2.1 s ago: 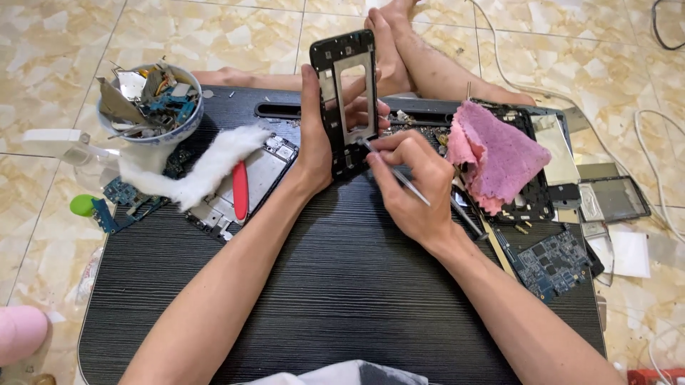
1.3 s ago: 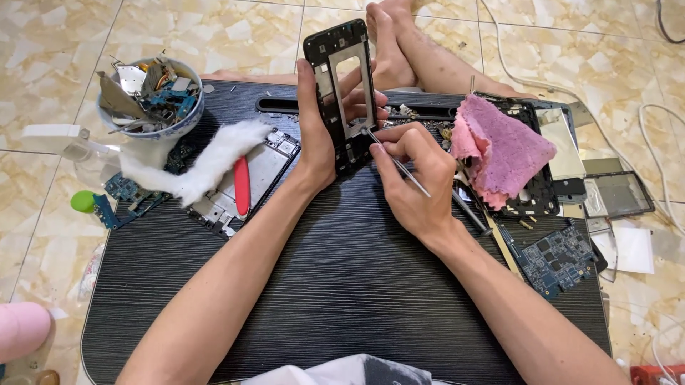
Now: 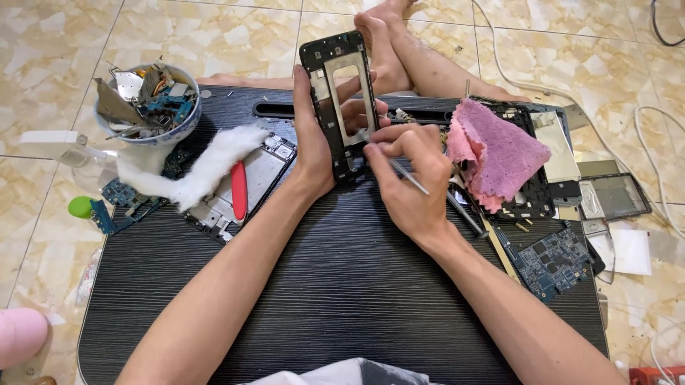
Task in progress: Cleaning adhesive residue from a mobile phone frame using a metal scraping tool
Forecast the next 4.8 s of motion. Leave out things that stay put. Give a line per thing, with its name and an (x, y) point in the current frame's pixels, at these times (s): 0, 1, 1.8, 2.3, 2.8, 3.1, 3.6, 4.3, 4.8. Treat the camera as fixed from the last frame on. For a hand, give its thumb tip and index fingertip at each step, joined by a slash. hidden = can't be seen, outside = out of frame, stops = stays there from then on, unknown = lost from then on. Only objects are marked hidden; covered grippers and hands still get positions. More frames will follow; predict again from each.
black phone frame: (342, 105) (335, 102) (344, 110) (336, 108) (336, 108) (334, 105) (336, 105) (336, 103) (340, 119)
slim metal scraping tool: (396, 165) (385, 166) (401, 155) (405, 157) (413, 156) (411, 158) (401, 161) (375, 185) (392, 169)
left hand: (294, 74)/(378, 73) (282, 75)/(360, 69) (349, 134)/(370, 74) (344, 130)/(356, 70) (357, 134)/(358, 72) (353, 129)/(356, 70) (289, 72)/(364, 67) (286, 78)/(372, 66) (296, 70)/(369, 89)
right hand: (371, 150)/(385, 164) (361, 158)/(376, 169) (371, 147)/(383, 151) (378, 148)/(393, 158) (387, 143)/(397, 152) (383, 146)/(391, 156) (379, 146)/(392, 160) (356, 170)/(370, 182) (376, 153)/(385, 161)

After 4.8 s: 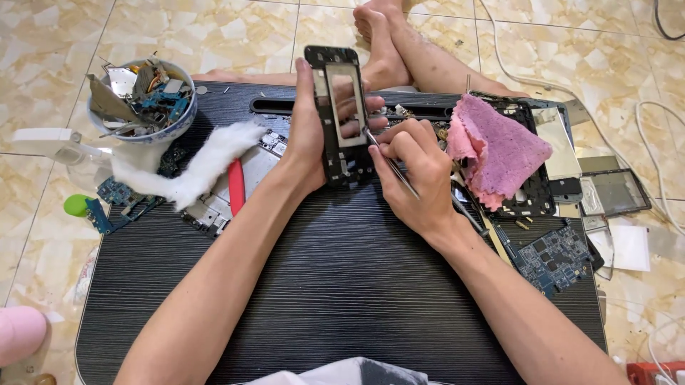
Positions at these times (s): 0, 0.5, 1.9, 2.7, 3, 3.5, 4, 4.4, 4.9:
black phone frame: (339, 113) (333, 107) (327, 124) (332, 129) (331, 131) (337, 137) (339, 130) (340, 134) (333, 151)
slim metal scraping tool: (392, 165) (406, 161) (433, 148) (435, 152) (421, 159) (402, 177) (390, 186) (394, 184) (385, 189)
left hand: (294, 63)/(369, 83) (294, 54)/(360, 75) (312, 69)/(367, 96) (319, 74)/(352, 82) (333, 72)/(367, 93) (352, 89)/(367, 113) (357, 81)/(385, 103) (359, 90)/(380, 114) (358, 125)/(369, 119)
right hand: (375, 148)/(384, 157) (378, 143)/(398, 157) (403, 136)/(413, 134) (404, 135)/(412, 137) (389, 145)/(393, 144) (369, 165)/(382, 167) (360, 163)/(374, 177) (365, 160)/(382, 176) (355, 169)/(370, 181)

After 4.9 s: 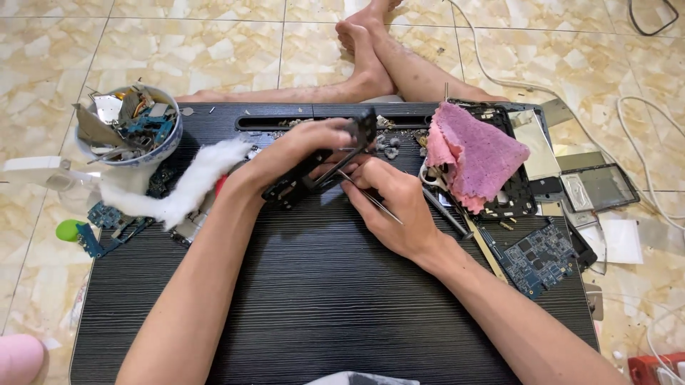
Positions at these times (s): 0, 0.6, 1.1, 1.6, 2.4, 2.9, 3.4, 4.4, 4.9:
black phone frame: (321, 164) (303, 181) (317, 177) stops
slim metal scraping tool: (371, 199) (408, 189) (380, 194) (372, 196) (369, 201) (374, 197) (370, 207) (377, 193) (375, 198)
left hand: (343, 137)/(356, 131) (344, 148)/(360, 142) (345, 128)/(368, 124) (330, 138)/(369, 102) (342, 152)/(382, 106) (340, 146)/(384, 111) (347, 147)/(380, 103) stops
right hand: (342, 181)/(356, 192) (377, 171)/(388, 183) (354, 184)/(359, 185) (345, 188)/(352, 189) (348, 183)/(361, 195) (355, 179)/(362, 191) (348, 190)/(359, 201) (358, 181)/(363, 189) (354, 185)/(358, 197)

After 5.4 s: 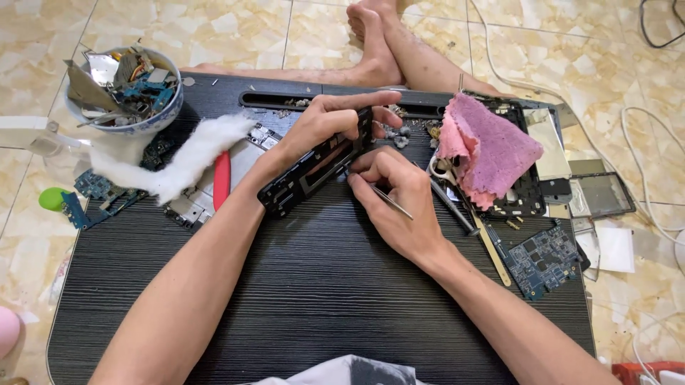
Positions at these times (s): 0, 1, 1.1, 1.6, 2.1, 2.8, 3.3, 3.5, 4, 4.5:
slim metal scraping tool: (381, 195) (381, 197) (379, 194) (369, 208) (363, 213) (359, 215) (391, 182) (387, 188) stops
right hand: (352, 177)/(363, 189) (352, 182)/(361, 194) (357, 175)/(365, 189) (339, 194)/(352, 204) (336, 189)/(347, 204) (327, 195)/(345, 209) (365, 165)/(379, 179) (360, 165)/(372, 180) (357, 165)/(371, 181) (362, 162)/(373, 178)

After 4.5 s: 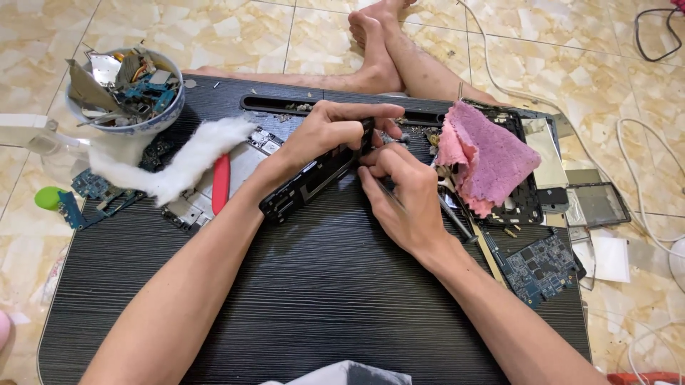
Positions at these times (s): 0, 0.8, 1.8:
right hand: (364, 166)/(375, 181) (361, 167)/(373, 182) (350, 177)/(362, 192)

